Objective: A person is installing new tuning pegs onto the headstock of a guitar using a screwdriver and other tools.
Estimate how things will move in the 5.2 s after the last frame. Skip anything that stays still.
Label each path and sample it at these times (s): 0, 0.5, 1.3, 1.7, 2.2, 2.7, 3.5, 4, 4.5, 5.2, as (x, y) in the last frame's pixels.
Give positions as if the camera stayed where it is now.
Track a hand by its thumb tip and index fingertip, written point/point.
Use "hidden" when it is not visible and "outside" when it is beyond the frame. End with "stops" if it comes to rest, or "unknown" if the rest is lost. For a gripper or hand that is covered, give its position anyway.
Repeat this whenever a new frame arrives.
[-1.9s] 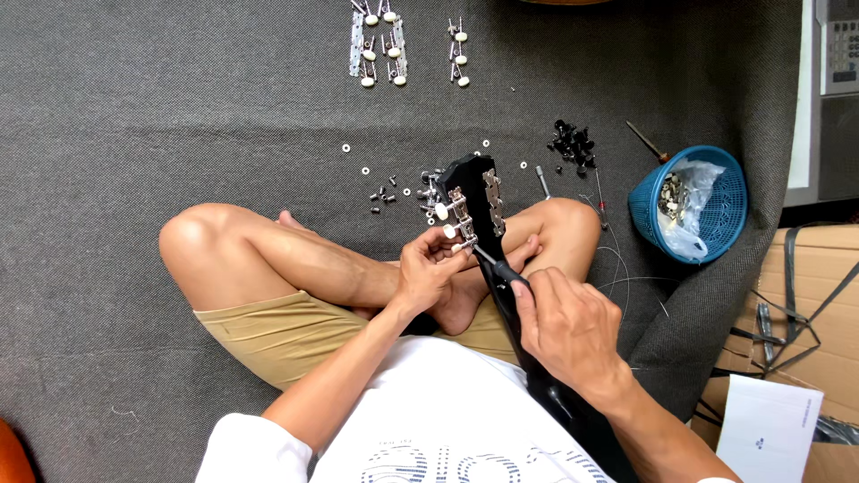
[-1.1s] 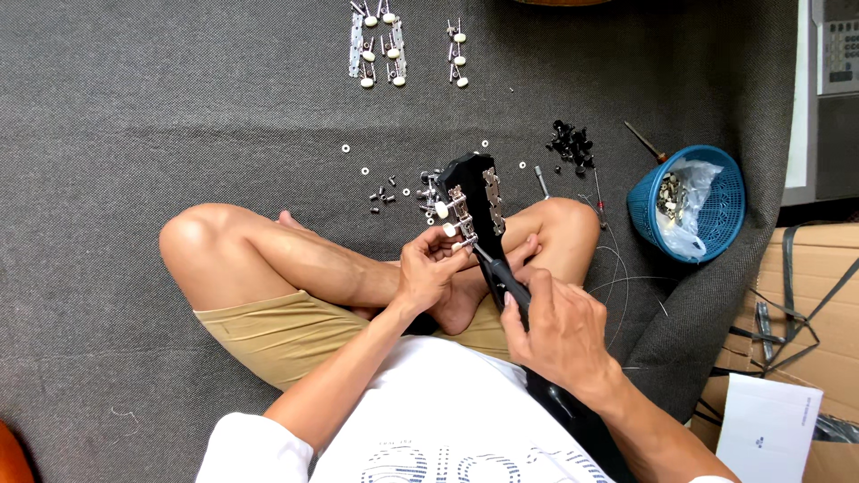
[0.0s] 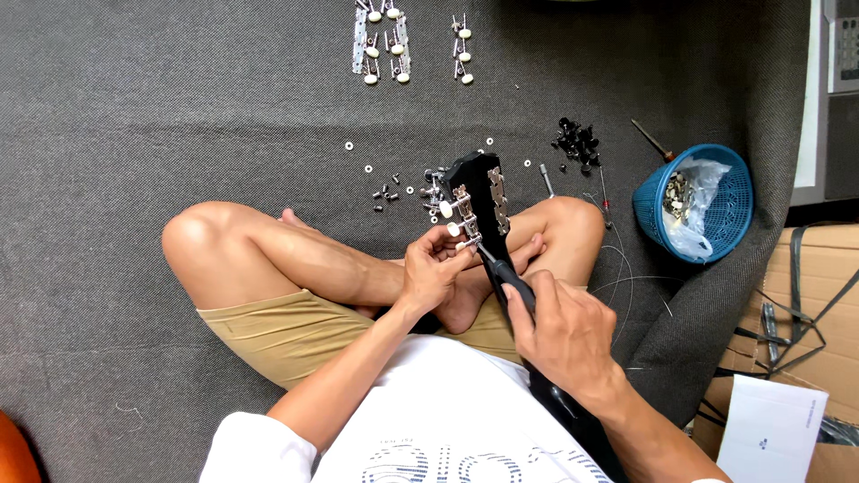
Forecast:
black-handled screwdriver: (507, 274) (510, 272) (510, 275) (507, 278) (503, 274) (494, 279) (489, 271) (486, 266) (492, 266) (558, 248)
black guitar: (521, 313) (521, 314) (521, 312) (521, 314) (519, 315) (516, 316) (507, 320) (505, 318) (504, 323) (520, 309)
left hand: (474, 250)/(463, 233) (475, 251)/(465, 234) (475, 249)/(465, 233) (474, 249)/(465, 233) (480, 248)/(473, 230) (477, 250)/(470, 231) (475, 252)/(474, 238) (473, 253)/(476, 242) (477, 254)/(480, 252) (479, 250)/(471, 227)
right hand: (510, 291)/(530, 292) (509, 292)/(531, 275) (513, 294)/(525, 284) (508, 295)/(515, 287) (506, 292)/(505, 284) (500, 298)/(512, 303) (503, 287)/(485, 262) (500, 291)/(489, 258) (508, 296)/(486, 257) (566, 265)/(563, 243)

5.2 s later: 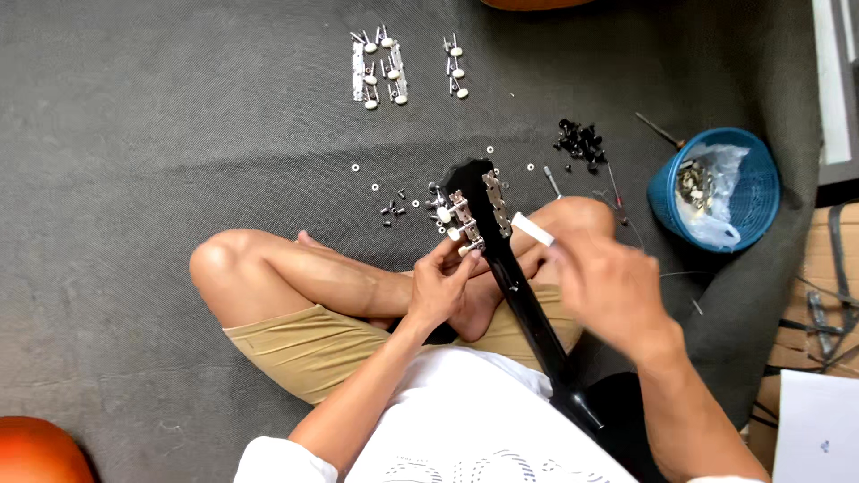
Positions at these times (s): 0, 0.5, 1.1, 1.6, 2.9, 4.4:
black-handled screwdriver: (548, 240) (581, 186) (572, 185) (572, 183) (533, 97) (561, 150)
black guitar: (525, 307) (581, 285) (606, 274) (603, 272) (553, 282) (574, 272)
tuning peg strip with white knobs: (464, 224) (476, 218) (482, 213) (480, 212) (461, 223) (472, 219)
left hand: (478, 252)/(470, 230) (477, 250)/(478, 251) (481, 240)/(481, 257) (477, 239)/(481, 254) (461, 257)/(453, 265) (441, 275)/(445, 279)
right hand: (556, 256)/(553, 234) (577, 185)/(579, 173) (567, 185)/(571, 177) (567, 184)/(571, 175) (525, 88)/(523, 101) (589, 146)/(593, 133)

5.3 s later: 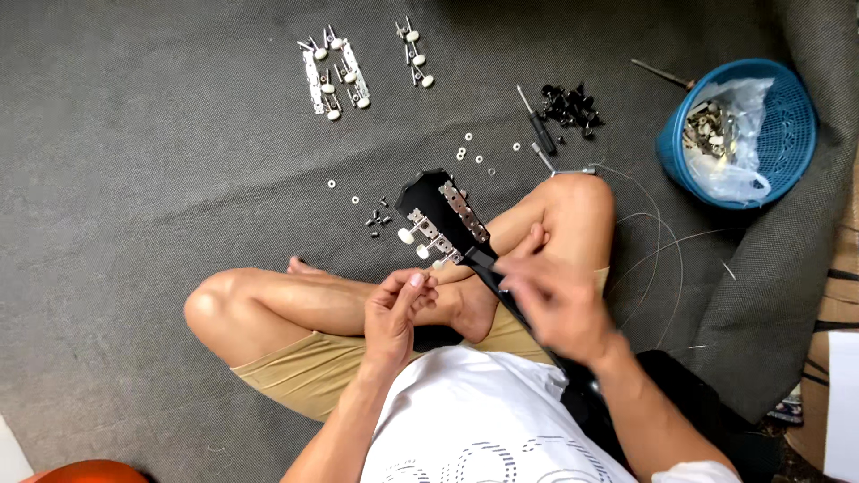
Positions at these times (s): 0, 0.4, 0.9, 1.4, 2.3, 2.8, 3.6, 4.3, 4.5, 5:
thin red-handled screwdriver: (517, 284) (493, 315) (490, 312) (487, 307) (493, 294) (609, 249) (556, 375) (548, 344) (525, 342) (515, 332)
left hand: (417, 276)/(426, 275) (433, 280)/(441, 278) (435, 279)/(445, 278) (432, 277)/(441, 274) (453, 267)/(461, 272) (438, 281)/(443, 284) (512, 346)/(514, 344) (507, 353)/(509, 350) (496, 324)/(501, 328) (474, 329)/(478, 323)
right hand: (510, 276)/(495, 278) (486, 315)/(473, 315) (486, 310)/(472, 313) (482, 308)/(470, 311) (487, 309)/(487, 301) (603, 253)/(601, 238) (560, 366)/(555, 369) (523, 361)/(530, 356) (497, 352)/(496, 346) (479, 337)/(480, 338)

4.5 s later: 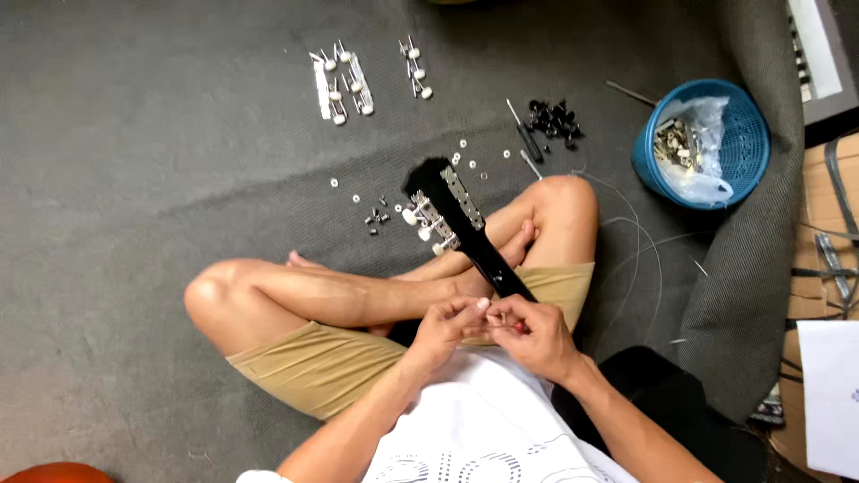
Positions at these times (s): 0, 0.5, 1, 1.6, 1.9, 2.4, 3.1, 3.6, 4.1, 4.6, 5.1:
thin red-handled screwdriver: (517, 325) (507, 306) (501, 261) (495, 278) (492, 286) (493, 282) (486, 268) (479, 262) (474, 256) (468, 250) (468, 242)
left hand: (491, 300)/(495, 305) (471, 303)/(473, 299) (442, 269)/(441, 256) (443, 278)/(443, 267) (441, 283)/(442, 272) (445, 260)/(451, 258) (450, 243)/(461, 239) (448, 239)/(455, 232) stops
right hand: (492, 323)/(491, 316) (477, 303)/(477, 302) (500, 272)/(488, 246) (500, 280)/(490, 283) (501, 292)/(485, 289) (501, 295)/(484, 281) (495, 282)/(476, 269) (482, 273)/(469, 264) (473, 264)/(464, 257) (470, 258)/(462, 250) (466, 251)/(468, 241)

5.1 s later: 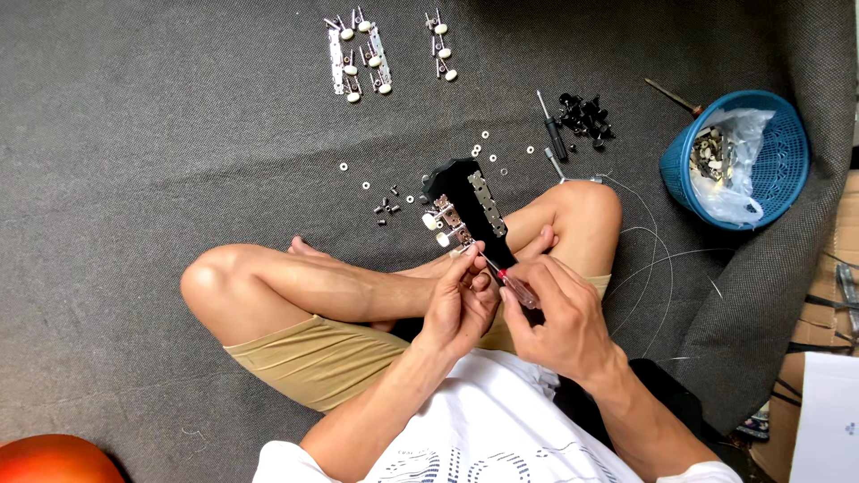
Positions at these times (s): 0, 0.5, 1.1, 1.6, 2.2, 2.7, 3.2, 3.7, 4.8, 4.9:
thin red-handled screwdriver: (503, 275) (504, 271) (493, 276) (495, 273) (502, 270) (503, 275) (508, 268) (506, 273) (523, 259) (518, 265)
black guitar: (523, 298) (521, 299) (520, 306) (518, 309) (518, 313) stops
left hand: (474, 249)/(482, 242) (473, 246)/(479, 242) (464, 244)/(450, 221) (466, 239)/(449, 215) (465, 245)/(451, 223) (465, 244)/(452, 224) (464, 245)/(451, 224) (462, 246)/(449, 223) (461, 247)/(451, 233) (463, 248)/(451, 233)
right hand: (500, 284)/(504, 274) (500, 283)/(510, 274) (489, 286)/(514, 291) (499, 286)/(520, 284) (508, 282)/(530, 282) (508, 284)/(528, 279) (518, 279)/(534, 267) (509, 289)/(531, 275) (522, 259)/(518, 246) (522, 281)/(514, 260)

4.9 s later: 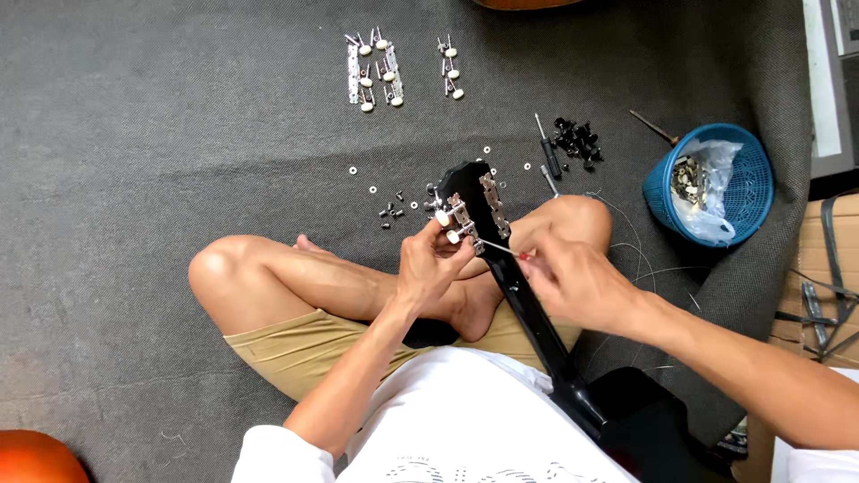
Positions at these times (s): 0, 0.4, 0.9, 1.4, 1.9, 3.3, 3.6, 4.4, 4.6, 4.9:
right hand: (527, 270)/(519, 251) (521, 241)/(517, 229) (523, 251)/(521, 252) (523, 264)/(512, 256) (521, 265)/(513, 259) (513, 262)/(505, 253) (523, 269)/(511, 259) (512, 267)/(503, 261) (507, 264)/(500, 260) (509, 272)/(502, 264)

